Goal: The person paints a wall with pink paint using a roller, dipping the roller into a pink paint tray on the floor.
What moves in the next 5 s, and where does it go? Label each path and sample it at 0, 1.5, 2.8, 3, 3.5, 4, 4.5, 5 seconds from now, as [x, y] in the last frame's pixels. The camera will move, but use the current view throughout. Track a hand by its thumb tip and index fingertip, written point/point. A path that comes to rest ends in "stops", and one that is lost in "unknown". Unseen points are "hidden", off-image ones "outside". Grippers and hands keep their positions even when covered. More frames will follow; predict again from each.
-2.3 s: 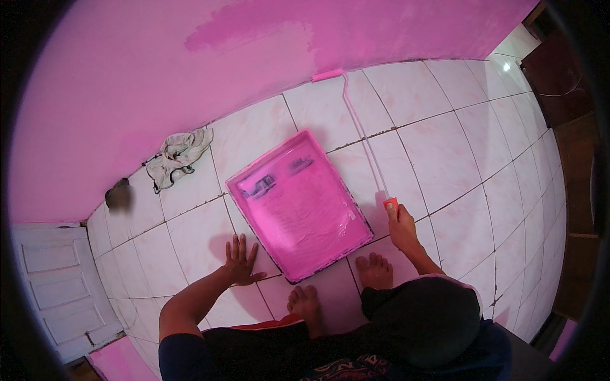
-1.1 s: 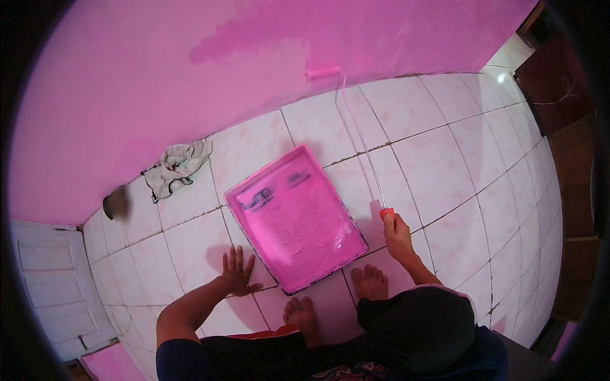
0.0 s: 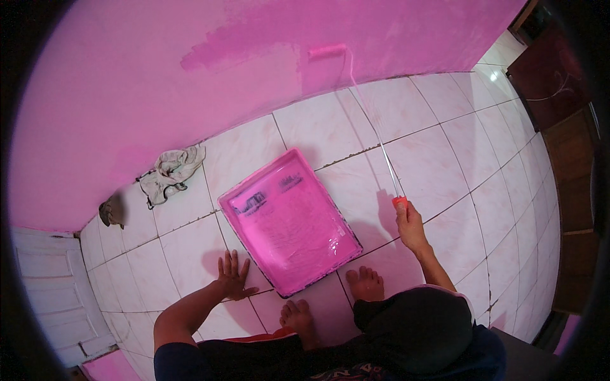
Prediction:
long paint roller with orange handle: [374, 127] [435, 80] [440, 77] [421, 105] [420, 129] [465, 95] [430, 102] [393, 130]
right hand: [401, 203]/[398, 210] [455, 167]/[445, 175] [460, 162]/[447, 169] [443, 175]/[432, 183] [444, 181]/[440, 198] [492, 159]/[486, 180] [453, 169]/[443, 177] [406, 208]/[398, 219]

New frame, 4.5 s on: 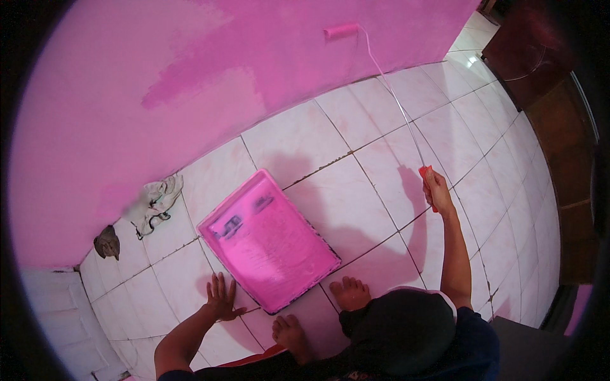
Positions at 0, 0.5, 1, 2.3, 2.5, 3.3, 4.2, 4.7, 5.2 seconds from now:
long paint roller with orange handle: [396, 101] [363, 135] [328, 166] [392, 271] [383, 271] [335, 165] [307, 148] [304, 169] [300, 174]
pink paint tray: [269, 241] [266, 242] [267, 244] [279, 243] [274, 245] [251, 255] stops
left hand: [248, 310]/[233, 281] [241, 292]/[241, 284] [242, 290]/[246, 287] [270, 275]/[273, 279] [269, 277]/[271, 282] [229, 294]/[229, 290] [230, 320]/[225, 296] stops
right hand: [429, 167]/[420, 177] [386, 213]/[378, 224] [390, 245]/[390, 250] [449, 331]/[462, 328] [452, 341]/[466, 338] [390, 268]/[396, 267] [336, 227]/[337, 231] [338, 238]/[340, 247] [334, 239]/[339, 249]

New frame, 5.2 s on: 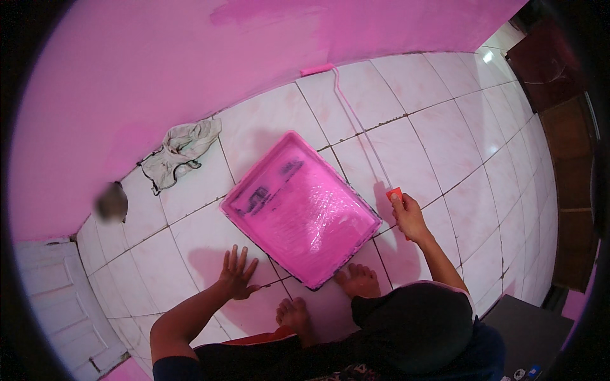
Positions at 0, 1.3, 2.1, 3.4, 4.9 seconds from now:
long paint roller with orange handle: [361, 127] [368, 121] [362, 123] [387, 91] [370, 43]
right hand: [394, 195]/[393, 207] [402, 193]/[399, 207] [396, 190]/[395, 204] [426, 189]/[422, 207] [385, 151]/[378, 151]

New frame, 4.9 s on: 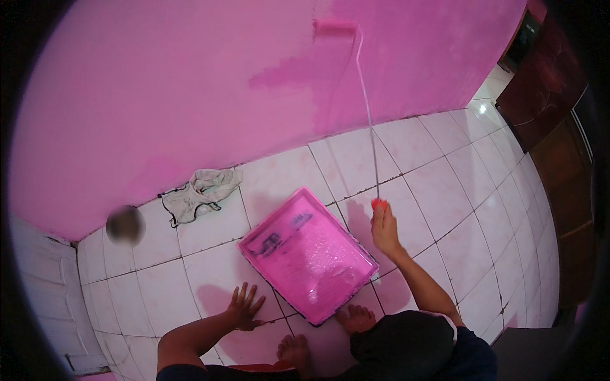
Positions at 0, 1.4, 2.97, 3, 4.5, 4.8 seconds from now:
long paint roller with orange handle: [369, 114] [378, 88] [359, 103] [357, 116] [329, 131] [332, 127]
right hand: [380, 205]/[374, 206] [391, 196]/[396, 196] [371, 206]/[379, 207] [369, 214]/[378, 215] [346, 233]/[355, 233] [346, 231]/[356, 232]

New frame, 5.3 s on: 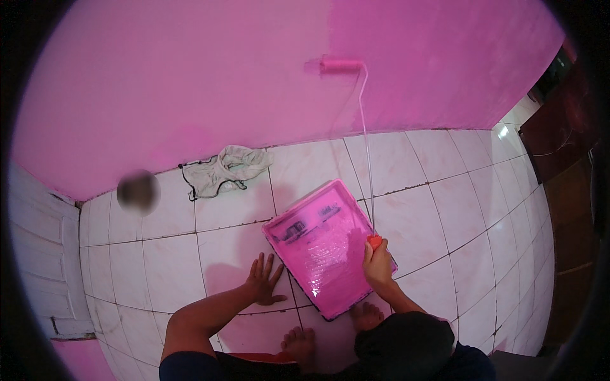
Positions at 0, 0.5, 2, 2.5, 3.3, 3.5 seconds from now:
long paint roller with orange handle: [367, 148] [381, 91] [379, 50] [410, 14] [452, 13] [405, 77]
right hand: [367, 242]/[377, 240] [377, 202]/[387, 203] [372, 186]/[385, 187] [396, 137]/[405, 154] [436, 118]/[438, 134] [388, 191]/[400, 196]

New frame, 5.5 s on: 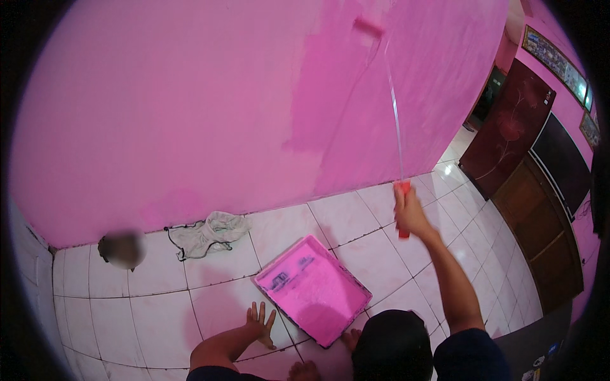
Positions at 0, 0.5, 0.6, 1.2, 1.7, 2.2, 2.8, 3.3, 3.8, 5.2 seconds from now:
long paint roller with orange handle: [396, 112] [423, 74] [422, 78] [434, 54] [436, 69] [438, 74] [444, 73] [400, 243] [361, 302] [370, 295]
pink paint tray: [313, 291] [313, 291] [313, 291] [313, 291] [313, 291] [313, 291] [313, 291] [310, 290] [321, 284] [323, 283]
right hand: [397, 185]/[402, 195] [419, 125]/[419, 140] [418, 134]/[418, 148] [432, 112]/[434, 128] [442, 126]/[443, 140] [448, 133]/[449, 148] [448, 127]/[448, 142] [427, 305]/[431, 302] [414, 338]/[421, 333] [427, 326]/[434, 322]

